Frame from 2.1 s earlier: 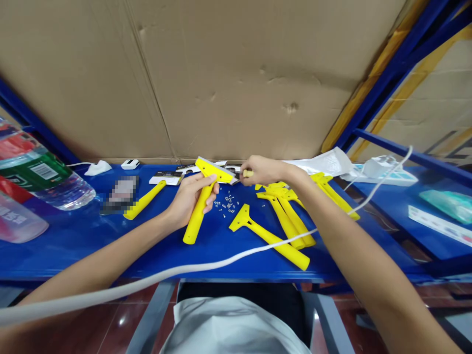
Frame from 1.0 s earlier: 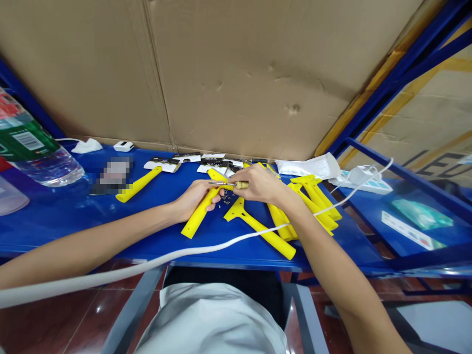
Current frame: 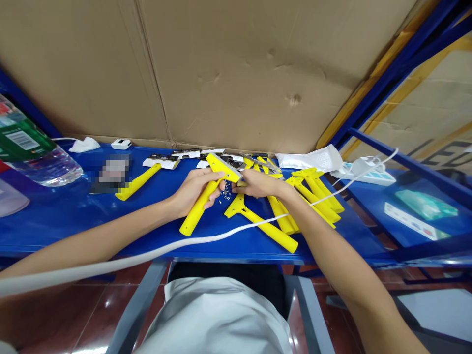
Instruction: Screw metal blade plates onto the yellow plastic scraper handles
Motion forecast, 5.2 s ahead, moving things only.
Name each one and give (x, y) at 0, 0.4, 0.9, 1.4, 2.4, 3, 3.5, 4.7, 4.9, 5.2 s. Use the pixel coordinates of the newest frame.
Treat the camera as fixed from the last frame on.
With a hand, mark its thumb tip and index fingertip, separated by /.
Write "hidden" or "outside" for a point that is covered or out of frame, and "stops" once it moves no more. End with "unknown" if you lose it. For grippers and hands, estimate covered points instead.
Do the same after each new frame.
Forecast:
yellow scraper with metal blade: (206, 193) (212, 206) (213, 206) (212, 207) (214, 197) (225, 181) (227, 176) (192, 164) stops
yellow and black screwdriver: (247, 183) (249, 161) (240, 173) (242, 174) (246, 171) (248, 166) (249, 163) (261, 182) stops
left hand: (229, 173)/(223, 185) (239, 194)/(231, 206) (239, 194)/(230, 207) (239, 194)/(231, 206) (236, 190)/(229, 174) (222, 193)/(237, 190) (219, 187)/(233, 185) (202, 156)/(200, 141) stops
right hand: (235, 189)/(236, 191) (235, 166)/(237, 168) (226, 183)/(228, 182) (221, 187)/(227, 176) (223, 176)/(233, 176) (227, 170)/(236, 171) (228, 165)/(232, 166) (261, 197)/(259, 195) (260, 196)/(260, 194) (256, 198)/(257, 192)

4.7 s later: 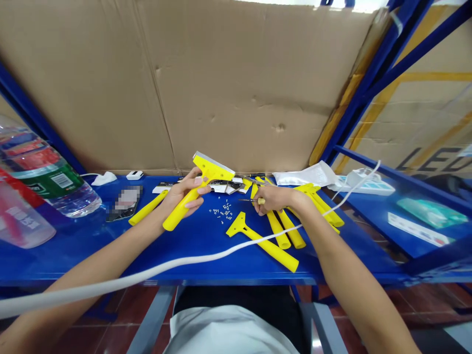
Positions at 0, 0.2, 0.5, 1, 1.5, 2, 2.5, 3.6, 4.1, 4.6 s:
yellow scraper with metal blade: (195, 190) (197, 191) (198, 190) (197, 192) (198, 192) (200, 192) (203, 198) (205, 202) stops
yellow and black screwdriver: (260, 201) (260, 200) (260, 200) (255, 196) (251, 192) (261, 170) (251, 180) (246, 180) stops
left hand: (204, 182)/(202, 170) (205, 183)/(203, 172) (206, 182)/(203, 170) (205, 185)/(204, 172) (205, 185)/(204, 173) (208, 183)/(204, 171) (213, 189)/(211, 175) (217, 191)/(216, 176) stops

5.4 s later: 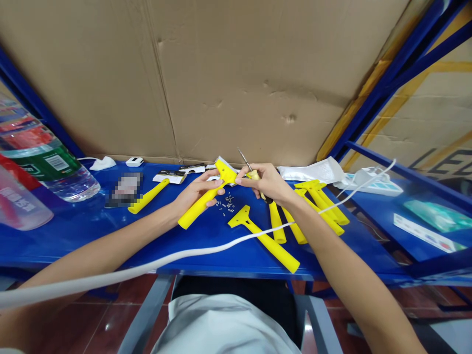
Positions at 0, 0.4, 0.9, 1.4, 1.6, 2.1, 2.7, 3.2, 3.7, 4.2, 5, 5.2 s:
yellow scraper with metal blade: (209, 195) (209, 195) (210, 195) (209, 196) (209, 195) (210, 196) (211, 197) (192, 173) (198, 177) (199, 178) (204, 185) (207, 192)
yellow and black screwdriver: (253, 174) (251, 174) (251, 174) (253, 175) (254, 175) (253, 174) (253, 175) (248, 186) (233, 206) (228, 209) (236, 190) (243, 181)
left hand: (223, 184)/(221, 171) (225, 184)/(223, 172) (224, 184)/(223, 170) (223, 183)/(223, 168) (223, 183)/(223, 168) (225, 184)/(222, 172) (226, 185)/(223, 174) (203, 160)/(200, 143) (209, 165)/(205, 150) (209, 168)/(206, 154) (215, 177)/(215, 165) (221, 184)/(222, 171)
right hand: (231, 181)/(238, 181) (233, 180)/(239, 182) (231, 182)/(239, 182) (233, 182)/(238, 182) (235, 183)/(239, 181) (235, 182)/(240, 182) (233, 184)/(243, 178) (229, 201)/(237, 195) (227, 214)/(225, 216) (224, 212)/(220, 214) (230, 193)/(228, 195) (231, 182)/(233, 179)

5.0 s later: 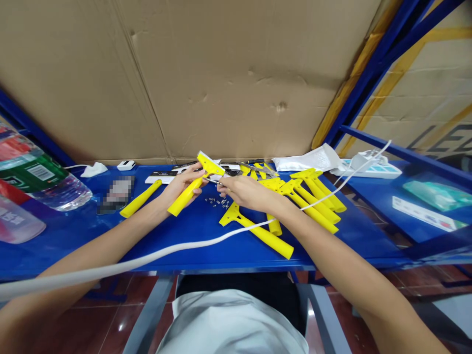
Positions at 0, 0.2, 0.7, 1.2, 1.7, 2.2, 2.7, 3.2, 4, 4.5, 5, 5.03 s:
yellow scraper with metal blade: (195, 184) (198, 190) (204, 197) (205, 200) stops
yellow and black screwdriver: (229, 186) (235, 176) (239, 173) (238, 173) (239, 173) (240, 172) (238, 171) (236, 178) (238, 175) (242, 172) stops
left hand: (206, 174)/(205, 162) (212, 181)/(213, 167) (218, 187)/(219, 175) (221, 190)/(224, 179) stops
right hand: (222, 189)/(221, 192) (222, 178)/(224, 175) (225, 174)/(227, 176) (224, 178)/(228, 178) (219, 185)/(226, 181) (218, 186)/(227, 181) (221, 177)/(225, 177) (223, 176)/(224, 181) (224, 177)/(225, 178) (221, 179)/(226, 178) (221, 184)/(232, 175) (221, 184)/(232, 175)

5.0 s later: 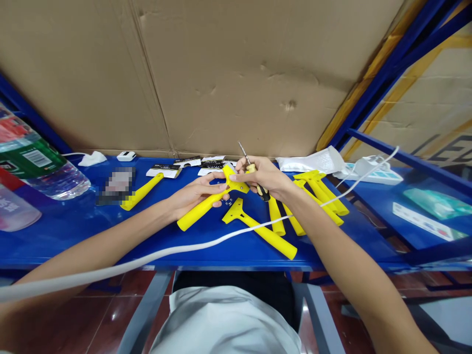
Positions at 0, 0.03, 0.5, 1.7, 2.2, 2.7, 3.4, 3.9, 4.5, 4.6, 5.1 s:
yellow scraper with metal blade: (212, 199) (212, 199) (213, 198) (200, 179) stops
yellow and black screwdriver: (251, 169) (251, 169) (249, 170) (277, 139) (254, 160) (250, 163) stops
left hand: (230, 188)/(229, 178) (229, 187)/(228, 178) (230, 187)/(231, 177) (212, 166)/(205, 155) stops
right hand: (227, 181)/(238, 172) (227, 181)/(238, 172) (226, 178)/(234, 172) (273, 148)/(277, 136) (257, 165)/(257, 159) (254, 170)/(254, 163) stops

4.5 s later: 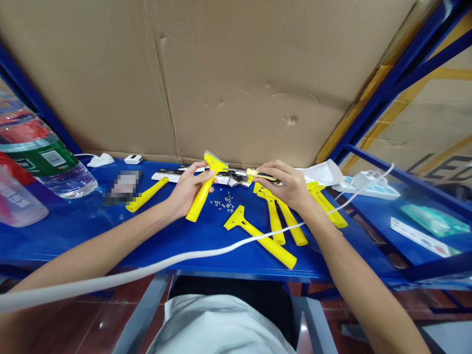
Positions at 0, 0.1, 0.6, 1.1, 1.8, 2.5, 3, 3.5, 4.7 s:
left hand: (217, 173)/(209, 164) (217, 172)/(209, 164) (217, 172)/(209, 164) (219, 175)/(211, 166) (219, 173)/(209, 165) (219, 176)/(210, 166) (216, 172)/(208, 164) (215, 171)/(207, 163) (221, 184)/(216, 173)
right hand: (256, 179)/(256, 174) (256, 179)/(256, 174) (256, 179)/(256, 174) (257, 176)/(255, 173) (259, 173)/(261, 167) (260, 173)/(262, 161) (257, 176)/(257, 166) (256, 177)/(255, 169) (257, 178)/(261, 166)

